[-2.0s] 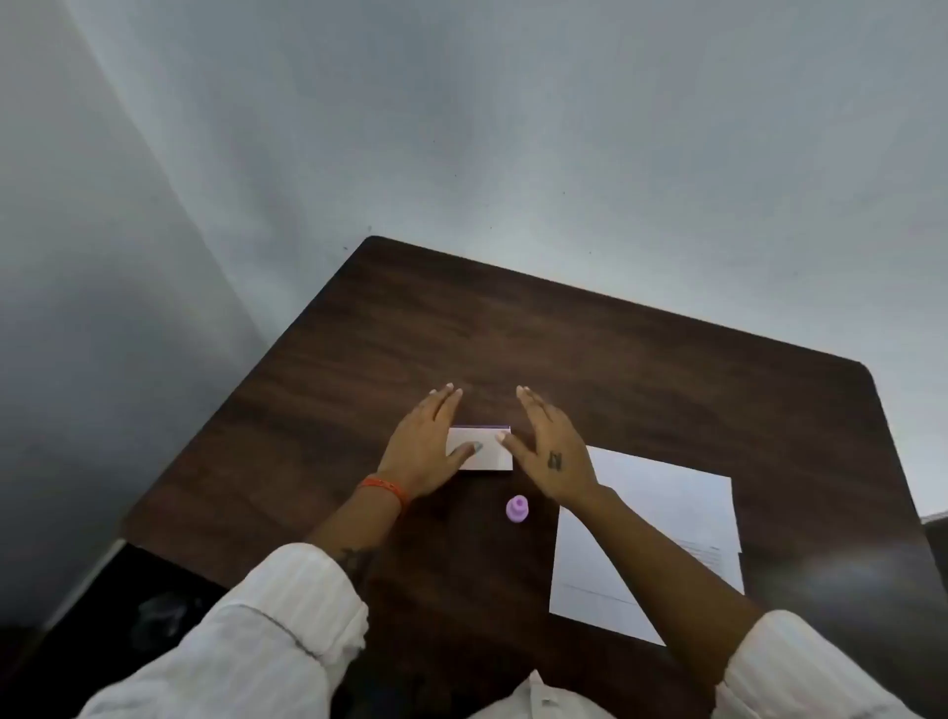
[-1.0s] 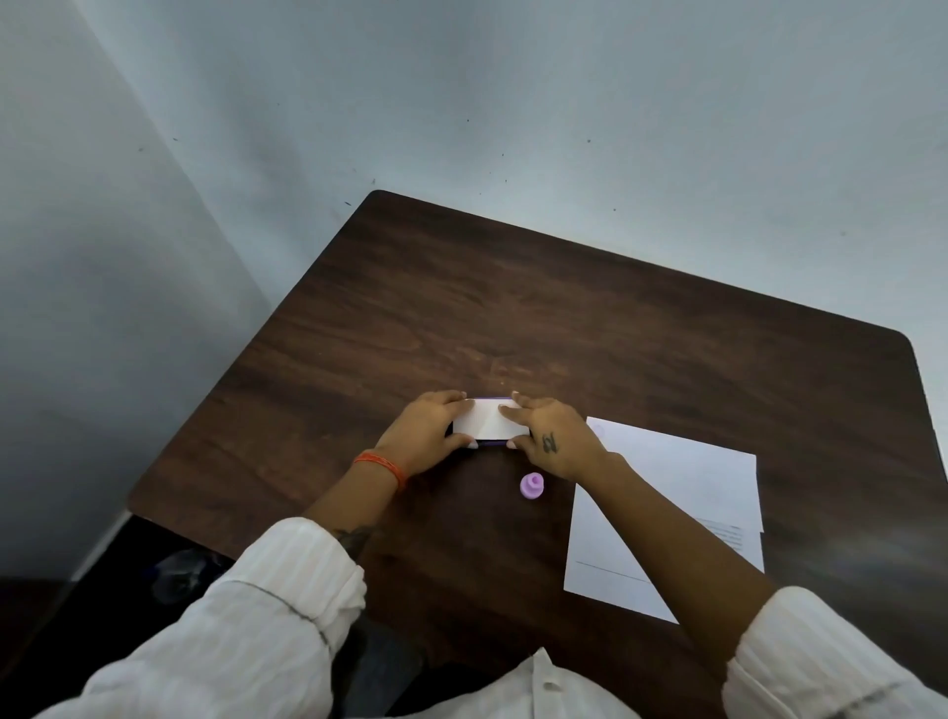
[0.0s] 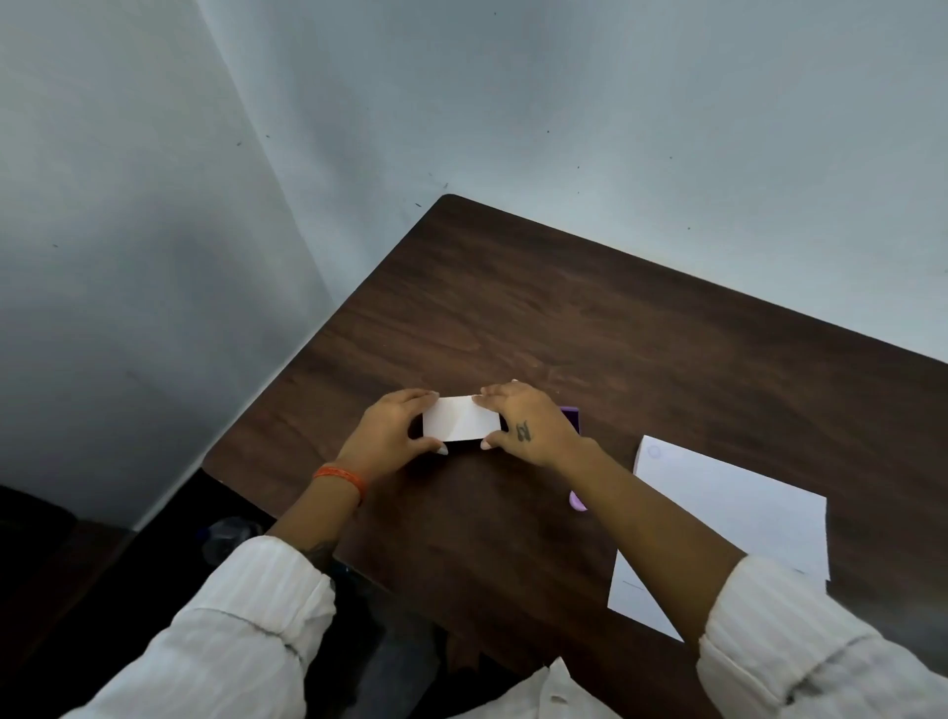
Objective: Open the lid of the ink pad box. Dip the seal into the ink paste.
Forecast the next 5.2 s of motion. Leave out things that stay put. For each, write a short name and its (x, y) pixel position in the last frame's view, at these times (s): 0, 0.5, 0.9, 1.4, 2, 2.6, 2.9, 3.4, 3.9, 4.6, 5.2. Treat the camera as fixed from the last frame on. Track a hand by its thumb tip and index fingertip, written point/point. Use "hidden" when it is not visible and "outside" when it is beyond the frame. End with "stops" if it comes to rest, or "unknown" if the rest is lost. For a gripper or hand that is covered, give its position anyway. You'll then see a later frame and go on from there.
white ink pad lid: (461, 418) (460, 428) (482, 438) stops
small pink seal stamp: (576, 500) (576, 500) (576, 500) (582, 493) (596, 479) (606, 484) (600, 485) (606, 485) (615, 480) (631, 485) (548, 428)
round pink seal cap: (581, 505) (581, 505) (581, 505) (580, 506) (586, 486) (596, 490) (595, 488) (599, 490) (595, 494) stops
left hand: (445, 445)/(434, 388) (446, 459)/(438, 402) (513, 438)/(511, 381) (580, 518)/(576, 462) (591, 502)/(593, 471) (603, 502)/(601, 474) (605, 499)/(603, 473) (603, 502)/(600, 477) (597, 502)/(596, 480) (587, 507)/(579, 467) (527, 453)/(509, 379)
right hand: (482, 439)/(477, 388) (483, 452)/(473, 402) (537, 399)/(543, 368) (573, 483)/(568, 474) (594, 483)/(596, 466) (601, 483)/(604, 467) (606, 470)/(612, 476) (603, 480)/(610, 474) (616, 475)/(618, 465) (634, 479)/(634, 475) (549, 432)/(548, 415)

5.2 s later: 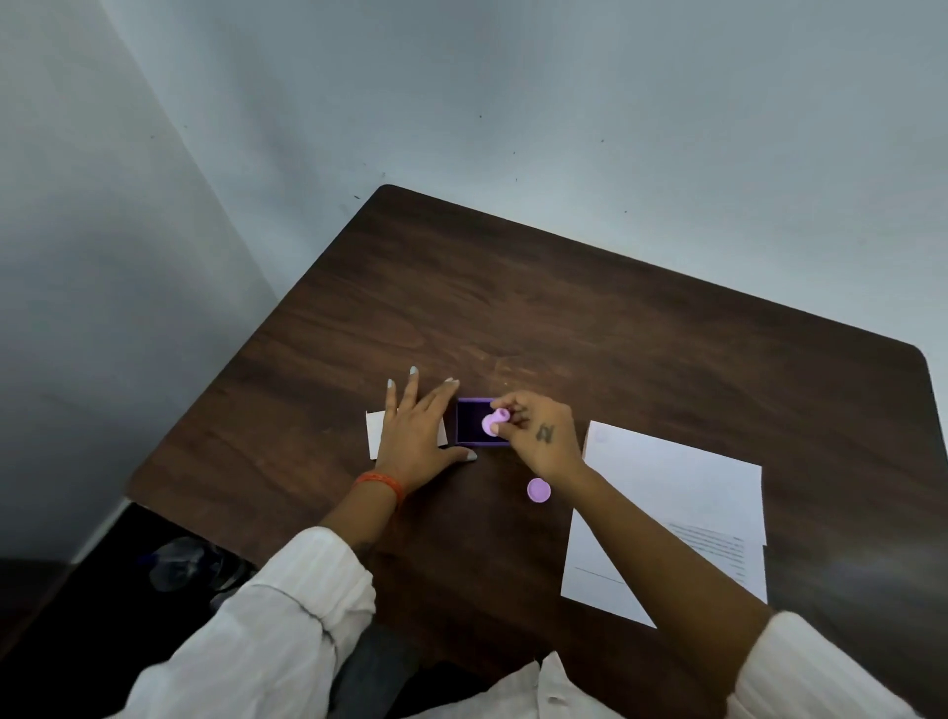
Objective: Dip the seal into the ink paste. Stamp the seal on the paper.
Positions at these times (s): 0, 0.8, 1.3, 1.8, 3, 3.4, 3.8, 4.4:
small pink seal stamp: (496, 421) (469, 429) (470, 413) (467, 418) (688, 493) (671, 452) (637, 432) (620, 435)
left hand: (476, 448)/(454, 374) (474, 444)/(459, 387) (474, 445)/(459, 387) (475, 444)/(461, 387) (595, 475)/(595, 418) (605, 470)/(603, 411) stops
right hand: (496, 425)/(494, 407) (472, 445)/(465, 416) (476, 417)/(468, 409) (474, 447)/(469, 403) (693, 494)/(678, 486) (674, 451)/(667, 443) (636, 423)/(638, 420) (619, 436)/(625, 422)

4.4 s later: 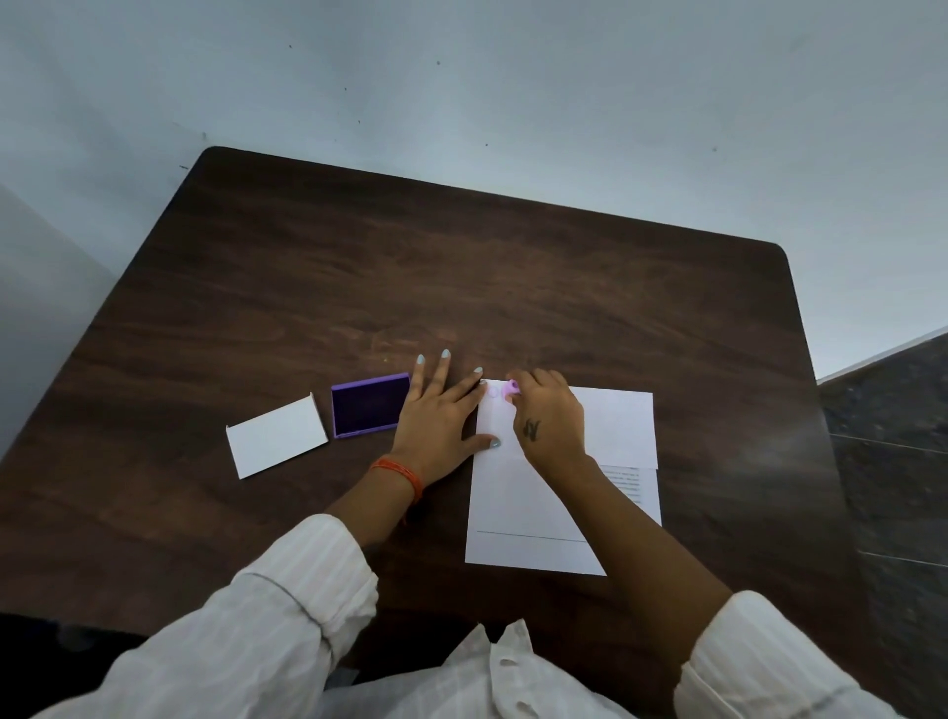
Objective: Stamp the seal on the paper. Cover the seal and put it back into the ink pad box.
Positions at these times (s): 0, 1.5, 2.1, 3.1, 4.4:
small pink seal stamp: (511, 390) (576, 400) (506, 445) (447, 459) (448, 467)
left hand: (501, 430)/(490, 371) (483, 427)/(472, 369) (442, 489)/(421, 433) (442, 474)/(434, 445) (440, 487)/(436, 454)
right hand: (509, 392)/(515, 376) (576, 401)/(560, 400) (508, 447)/(496, 439) (435, 459)/(437, 444) (444, 460)/(448, 453)

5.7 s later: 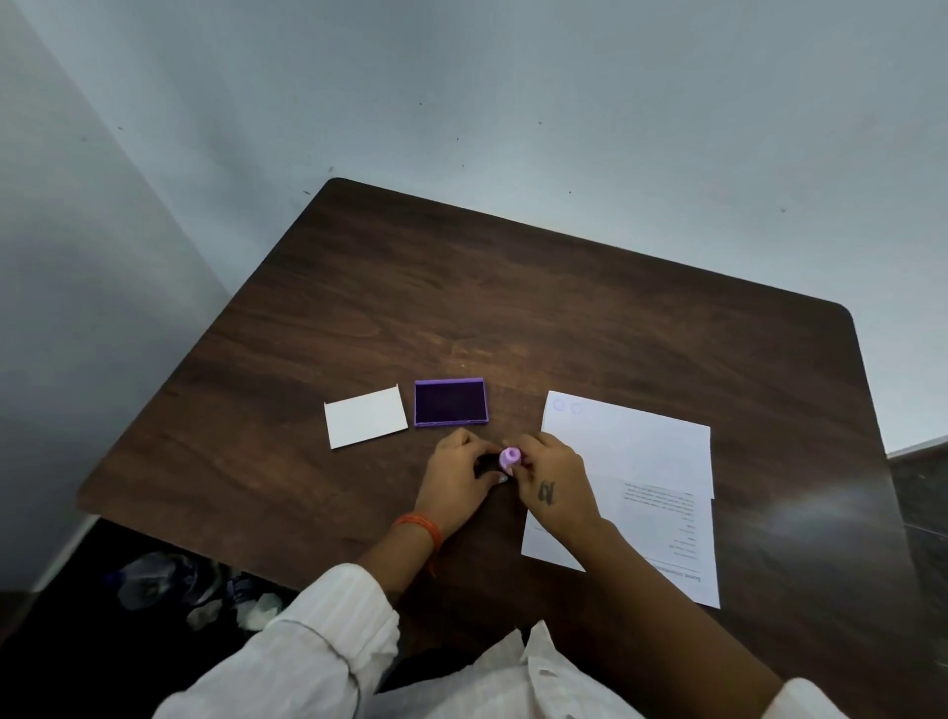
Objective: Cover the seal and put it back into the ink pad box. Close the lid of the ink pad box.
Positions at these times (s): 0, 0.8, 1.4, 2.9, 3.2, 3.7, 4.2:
white ink pad lid: (366, 417) (368, 416) (361, 418) (454, 401) stops
left hand: (501, 468)/(499, 442) (368, 437)/(348, 377) (359, 439)/(346, 387) (442, 421)/(440, 368) (443, 417)/(439, 366) (439, 426)/(434, 369) (437, 422)/(430, 366)
right hand: (503, 450)/(507, 447) (397, 431)/(392, 382) (387, 427)/(369, 379) (470, 416)/(461, 368) stops

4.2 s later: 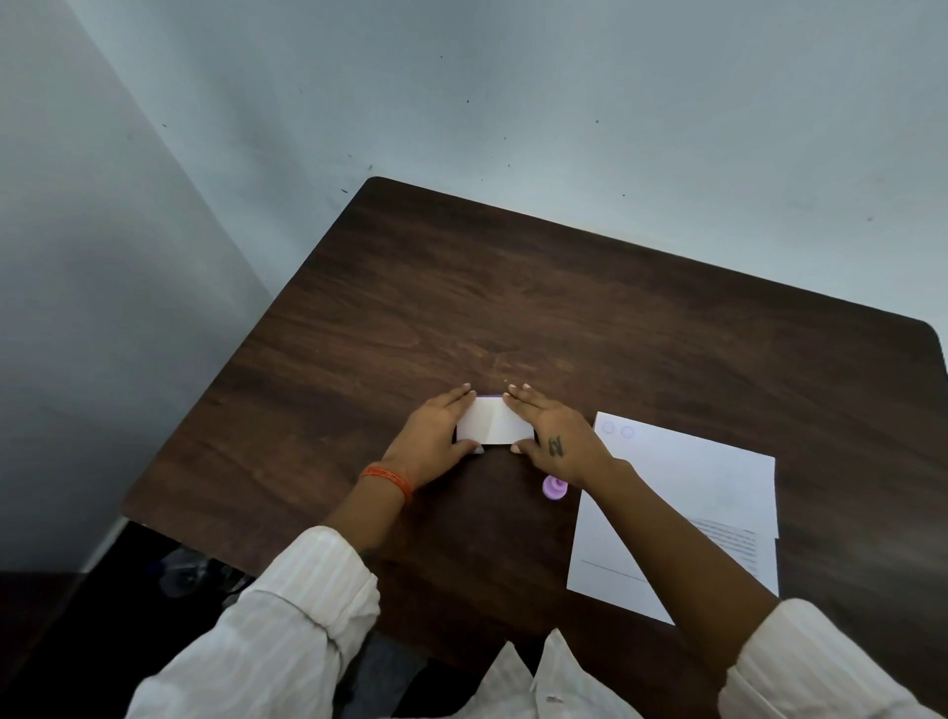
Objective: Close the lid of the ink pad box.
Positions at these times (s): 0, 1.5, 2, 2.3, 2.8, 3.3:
left hand: (478, 442)/(471, 381) (476, 447)/(458, 388) (472, 450)/(454, 390) (479, 441)/(459, 392) (460, 407)/(450, 400) (461, 415)/(454, 405)

